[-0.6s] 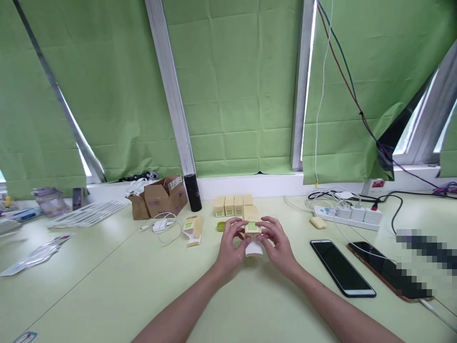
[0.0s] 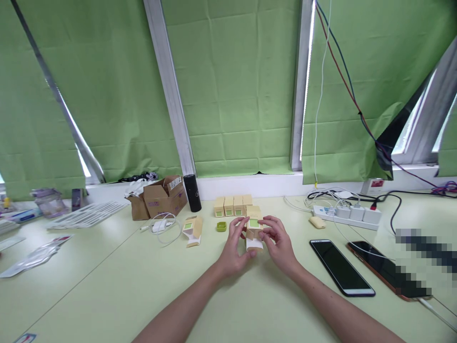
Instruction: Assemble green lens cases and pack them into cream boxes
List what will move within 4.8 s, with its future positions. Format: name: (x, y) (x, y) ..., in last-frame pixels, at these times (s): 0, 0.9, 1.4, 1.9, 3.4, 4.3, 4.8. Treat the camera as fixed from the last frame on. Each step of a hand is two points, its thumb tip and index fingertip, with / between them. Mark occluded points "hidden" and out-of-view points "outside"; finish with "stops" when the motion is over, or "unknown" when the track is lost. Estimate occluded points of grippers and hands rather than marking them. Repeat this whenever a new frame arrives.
small cream cardboard box: (253, 232) (250, 229) (249, 229) (249, 229) (247, 226) (239, 225) (235, 225)
left hand: (258, 253)/(249, 219) (249, 238)/(245, 223) (248, 236)/(244, 224) unknown
right hand: (262, 232)/(258, 224) (261, 237)/(255, 227) (259, 239)/(254, 229) (257, 241)/(254, 229) (256, 239)/(252, 227) (253, 251)/(250, 226) (256, 249)/(249, 233)

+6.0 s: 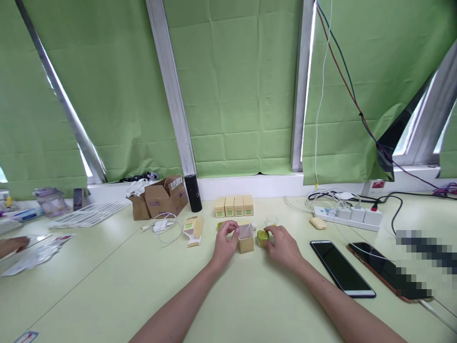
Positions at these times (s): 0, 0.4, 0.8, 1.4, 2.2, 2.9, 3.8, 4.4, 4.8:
small cream cardboard box: (246, 241) (247, 246) (248, 247) (251, 248) (254, 250) stops
assembled green-lidded lens case: (263, 238) (263, 238) (263, 238) (266, 220) (258, 227) (255, 235) (253, 242) stops
left hand: (238, 228)/(238, 229) (241, 231)/(241, 224) (239, 236)/(242, 226) (242, 240)/(245, 228) (244, 241)/(247, 229) stops
right hand: (269, 242)/(264, 233) (269, 242)/(264, 231) (270, 242)/(263, 233) (270, 225)/(270, 216) (264, 232)/(260, 222) (262, 239)/(256, 229) (259, 238)/(254, 241) stops

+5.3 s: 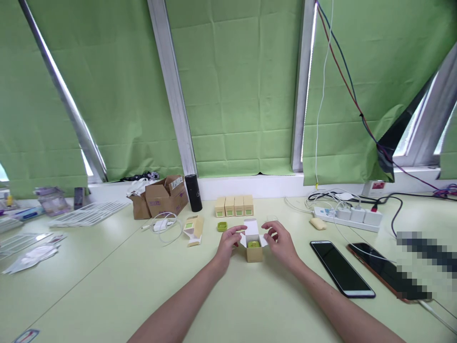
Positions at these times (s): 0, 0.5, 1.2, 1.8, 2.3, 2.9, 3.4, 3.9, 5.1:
left hand: (241, 238)/(246, 229) (243, 239)/(247, 229) (251, 237)/(246, 230) stops

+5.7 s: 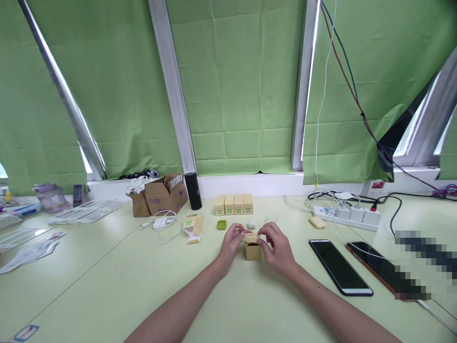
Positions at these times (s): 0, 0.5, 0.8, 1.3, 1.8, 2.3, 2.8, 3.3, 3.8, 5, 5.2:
small cream cardboard box: (253, 248) (254, 248) (254, 248) (253, 247) (253, 247) (254, 247) (254, 243) (256, 239) (256, 239) (261, 205) (261, 206)
left hand: (247, 232)/(244, 232) (250, 235)/(246, 232) (250, 237)/(246, 232) (251, 239)/(247, 232) (250, 241)/(247, 233) (250, 239)/(246, 232) (242, 238)/(242, 228) stops
right hand: (261, 239)/(259, 238) (264, 244)/(258, 243) (264, 245)/(258, 244) (262, 247)/(259, 247) (263, 247)/(260, 250) (265, 245)/(260, 244) (264, 245)/(258, 235) (272, 242)/(267, 237) (272, 247)/(264, 232) (262, 203)/(262, 197) (266, 206)/(264, 198)

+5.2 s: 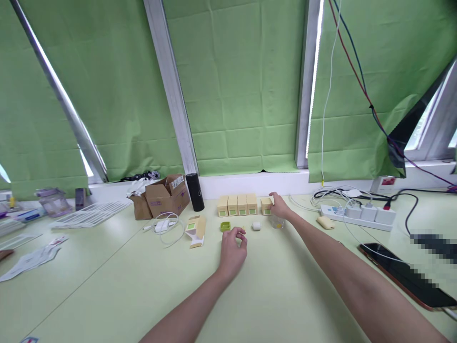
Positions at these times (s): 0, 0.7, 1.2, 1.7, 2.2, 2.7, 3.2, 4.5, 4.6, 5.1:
green lens case lid: (225, 226) (225, 226) (225, 226) (225, 226) (225, 226) (225, 226) (237, 219) (259, 237) stops
left hand: (244, 241)/(246, 236) (245, 241)/(247, 237) (244, 242)/(248, 238) (242, 242)/(246, 238) (224, 226)/(223, 216) (224, 233)/(225, 222) (235, 227)/(234, 215) (252, 246)/(254, 230) stops
right hand: (271, 207)/(269, 197) (263, 208)/(265, 204) (265, 206)/(265, 203) (260, 238)/(257, 238) (259, 258)/(254, 253) (259, 262)/(253, 255) (261, 258)/(254, 250) (265, 247)/(261, 229) (265, 247)/(262, 229) (263, 244)/(263, 228)

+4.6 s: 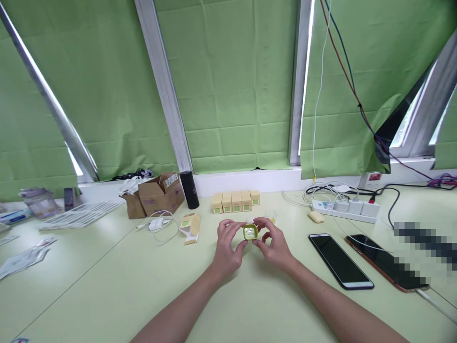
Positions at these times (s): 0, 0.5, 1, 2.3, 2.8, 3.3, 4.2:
green lens case lid: (250, 232) (249, 230) (249, 228) (248, 228) (250, 227) (249, 232) (238, 225)
left hand: (244, 240)/(246, 226) (244, 238)/(245, 224) (241, 234)/(244, 225) (239, 230)/(242, 239) (238, 233)/(239, 230) (241, 238)/(246, 224) (239, 234)/(236, 220)
right hand: (257, 241)/(254, 224) (255, 238)/(255, 223) (254, 235)/(254, 223) (254, 237)/(252, 223) (254, 234)/(252, 223) (254, 234)/(250, 226) (258, 240)/(256, 240)

